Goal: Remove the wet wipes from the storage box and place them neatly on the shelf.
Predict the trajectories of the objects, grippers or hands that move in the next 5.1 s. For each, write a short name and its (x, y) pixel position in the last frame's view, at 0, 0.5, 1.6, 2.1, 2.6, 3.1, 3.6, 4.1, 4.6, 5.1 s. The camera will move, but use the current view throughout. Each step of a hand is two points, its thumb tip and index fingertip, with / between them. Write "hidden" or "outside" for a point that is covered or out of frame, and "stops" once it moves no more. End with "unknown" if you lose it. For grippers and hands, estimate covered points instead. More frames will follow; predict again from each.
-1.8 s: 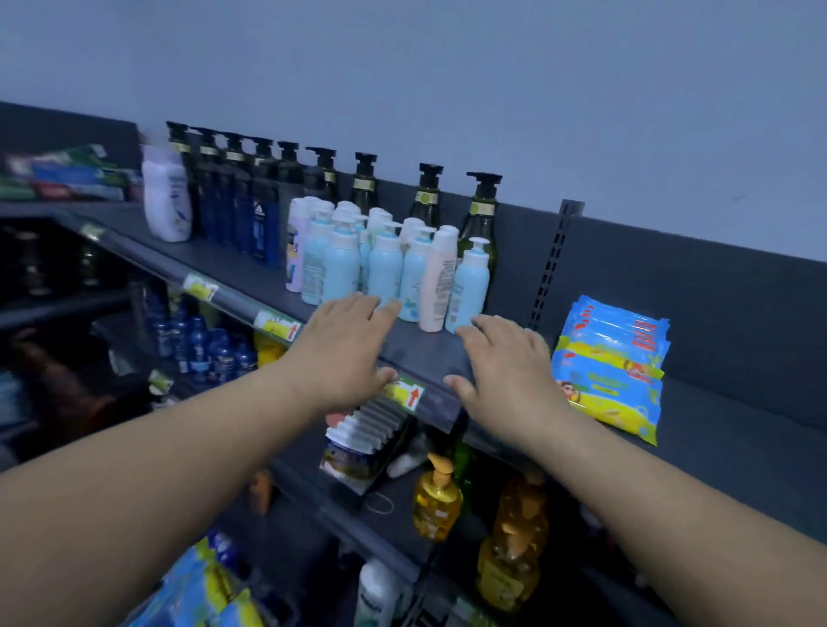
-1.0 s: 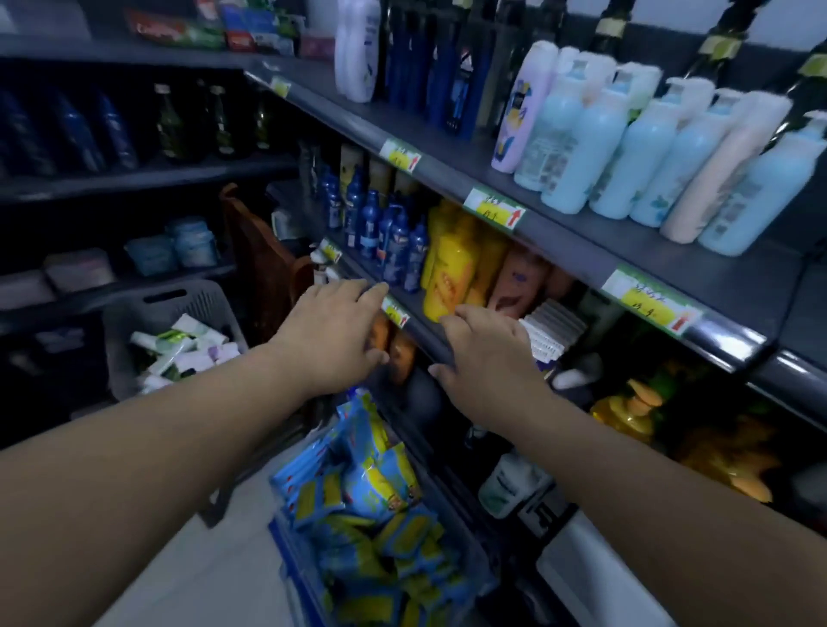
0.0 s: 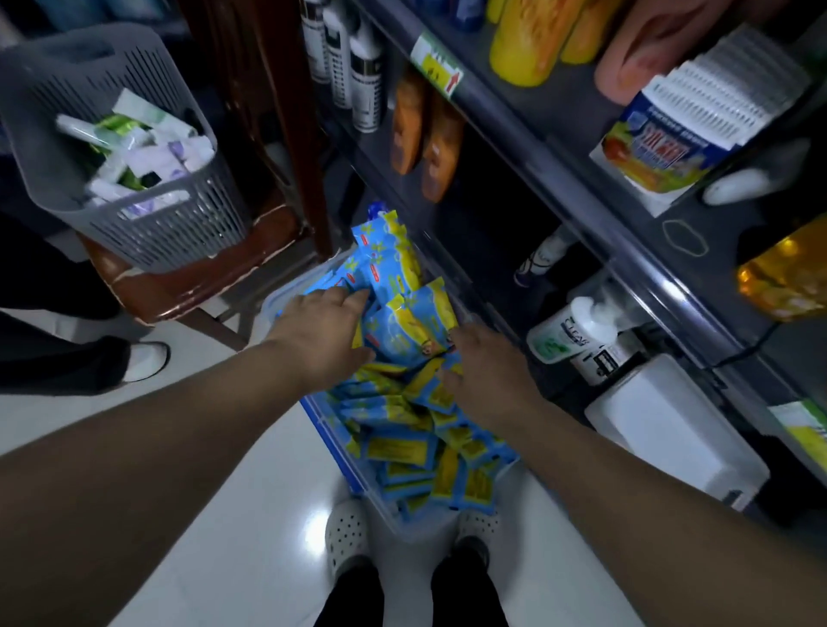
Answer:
blue and yellow wet wipes pack: (341, 340) (353, 336) (354, 153) hidden hidden hidden hidden hidden hidden hidden
blue and yellow wet wipes pack: (408, 327) (399, 326) (468, 229) hidden hidden hidden hidden hidden hidden hidden
left hand: (379, 347)/(365, 279) (357, 372)/(348, 317) (336, 149)/(330, 160) unknown
right hand: (441, 364)/(452, 326) (403, 329)/(417, 284) (502, 173)/(507, 160) unknown

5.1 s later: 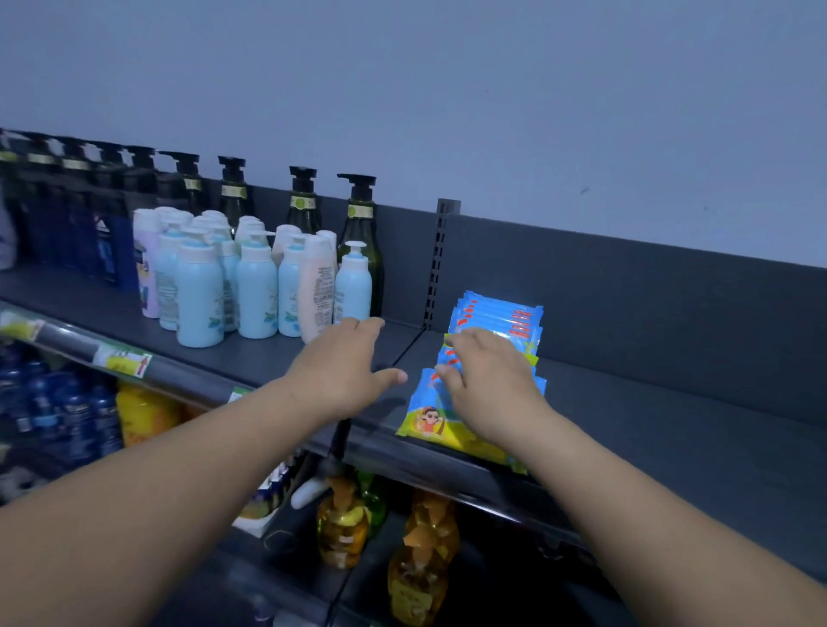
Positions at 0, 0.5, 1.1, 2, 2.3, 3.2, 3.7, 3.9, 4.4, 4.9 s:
blue and yellow wet wipes pack: hidden hidden hidden outside outside outside outside outside (12, 530) (372, 364)
blue and yellow wet wipes pack: hidden hidden hidden outside outside outside (48, 626) (46, 585) (124, 529) (438, 389)
left hand: (410, 368)/(383, 311) (252, 386)/(234, 318) (11, 541)/outside outside outside outside outside outside (122, 431)/(134, 447) (393, 381)/(354, 361)
right hand: (438, 360)/(445, 335) (271, 393)/(287, 347) (50, 547)/(93, 495) outside outside outside (58, 594)/(68, 582) (48, 571)/(68, 540) (142, 501)/(143, 486) (467, 381)/(461, 371)

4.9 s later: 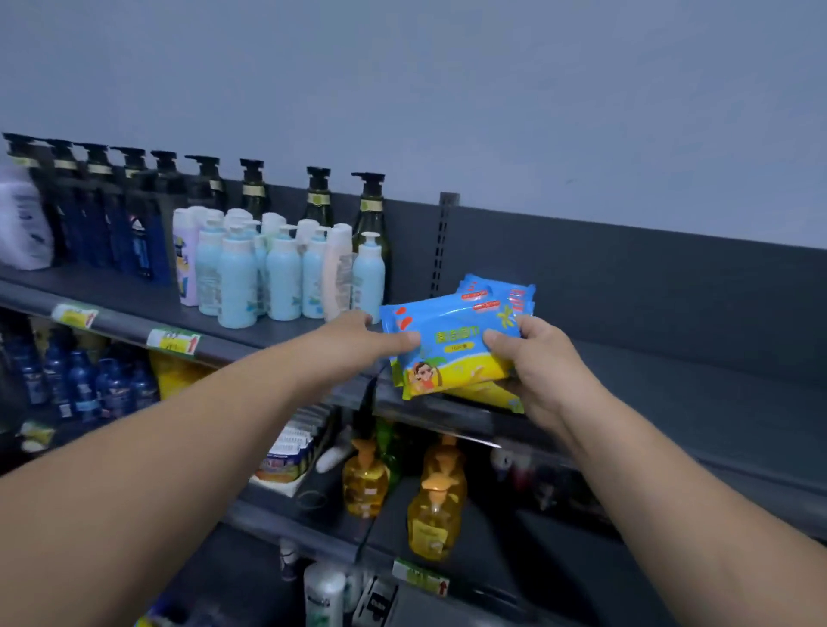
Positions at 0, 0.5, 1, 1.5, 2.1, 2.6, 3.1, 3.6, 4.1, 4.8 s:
blue and yellow wet wipes pack: (406, 326) (479, 327) (497, 312) (500, 336) (488, 336) (488, 336) (488, 336) hidden hidden hidden
blue and yellow wet wipes pack: (456, 346) (491, 357) (500, 349) (493, 371) (491, 376) (499, 379) stops
left hand: (425, 335)/(387, 328) (457, 370)/(445, 353) (462, 355)/(459, 322) (465, 374)/(455, 344) (484, 350)/(445, 295) (392, 361)/(365, 280) (174, 471)/(145, 367) (67, 619)/(52, 521) outside outside
right hand: (481, 336)/(476, 329) (503, 360)/(506, 348) (508, 359)/(520, 338) (526, 380)/(552, 367) (491, 348)/(514, 315) (401, 355)/(412, 304) (191, 475)/(217, 408) outside/(126, 563) outside outside

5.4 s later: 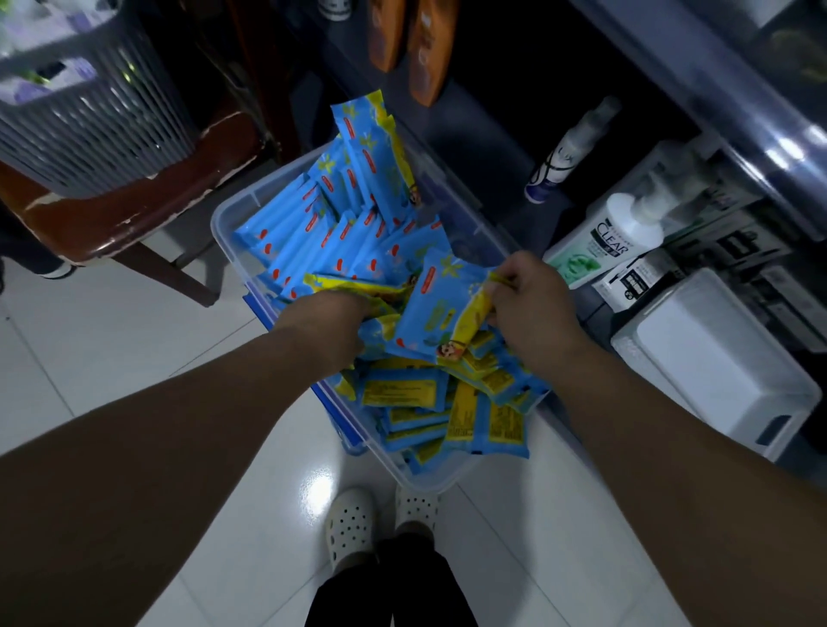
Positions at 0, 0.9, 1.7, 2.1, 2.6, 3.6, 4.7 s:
blue and yellow wet wipes pack: (377, 334) outside hidden hidden hidden hidden hidden
blue and yellow wet wipes pack: (446, 308) (591, 21) hidden hidden hidden hidden hidden
left hand: (357, 336)/(369, 316) outside unknown

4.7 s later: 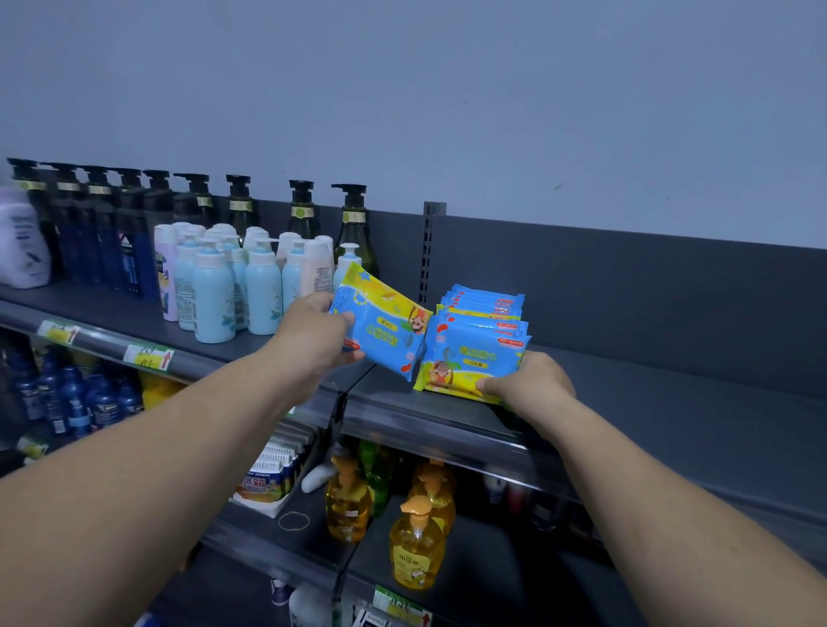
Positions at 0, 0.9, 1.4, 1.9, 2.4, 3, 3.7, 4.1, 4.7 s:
blue and yellow wet wipes pack: (381, 321) (436, 349) (462, 384) (461, 390) (464, 390) (427, 385) stops
blue and yellow wet wipes pack: (470, 362) (490, 367) (505, 372) (492, 371) (492, 371) (492, 371) (492, 371) hidden hidden
left hand: (347, 313)/(358, 305) (443, 326)/(433, 303) (469, 357)/(490, 338) (466, 387)/(458, 333) (465, 393)/(464, 342) (393, 384)/(379, 313) (178, 474)/(159, 398) (76, 581)/(57, 506) outside
right hand: (477, 381)/(497, 372) (483, 390)/(507, 379) (535, 392)/(526, 381) (526, 394)/(511, 389) (536, 379)/(517, 367) (422, 372)/(422, 327) (222, 467)/(224, 410) (134, 565)/(144, 504) outside

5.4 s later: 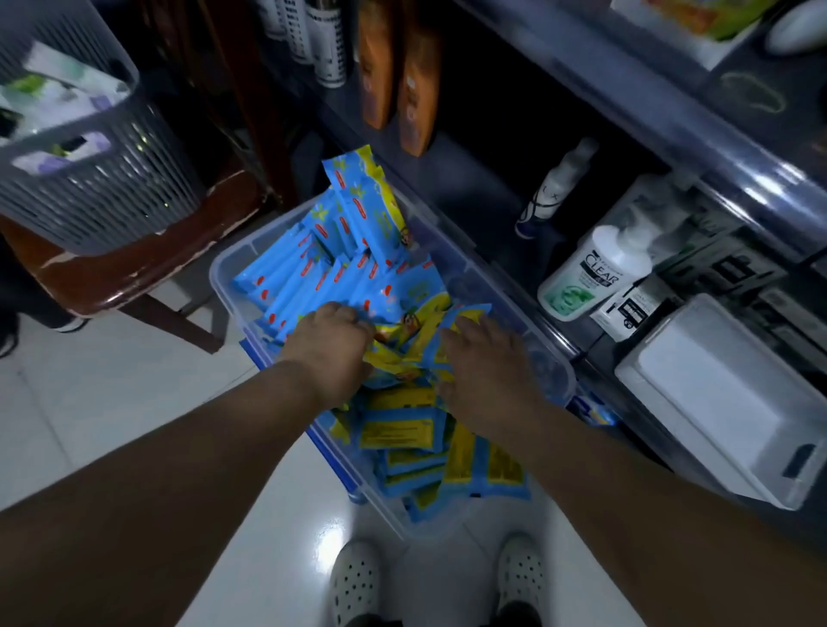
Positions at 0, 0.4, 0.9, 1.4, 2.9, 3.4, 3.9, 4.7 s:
blue and yellow wet wipes pack: (385, 358) (389, 360) (426, 248) hidden hidden hidden hidden hidden
blue and yellow wet wipes pack: (446, 330) (447, 337) (514, 201) hidden hidden hidden hidden hidden
left hand: (375, 362)/(372, 321) (366, 352)/(366, 339) (391, 214)/(385, 198) unknown
right hand: (437, 376)/(441, 323) (458, 359)/(449, 341) (572, 178)/(570, 219) unknown

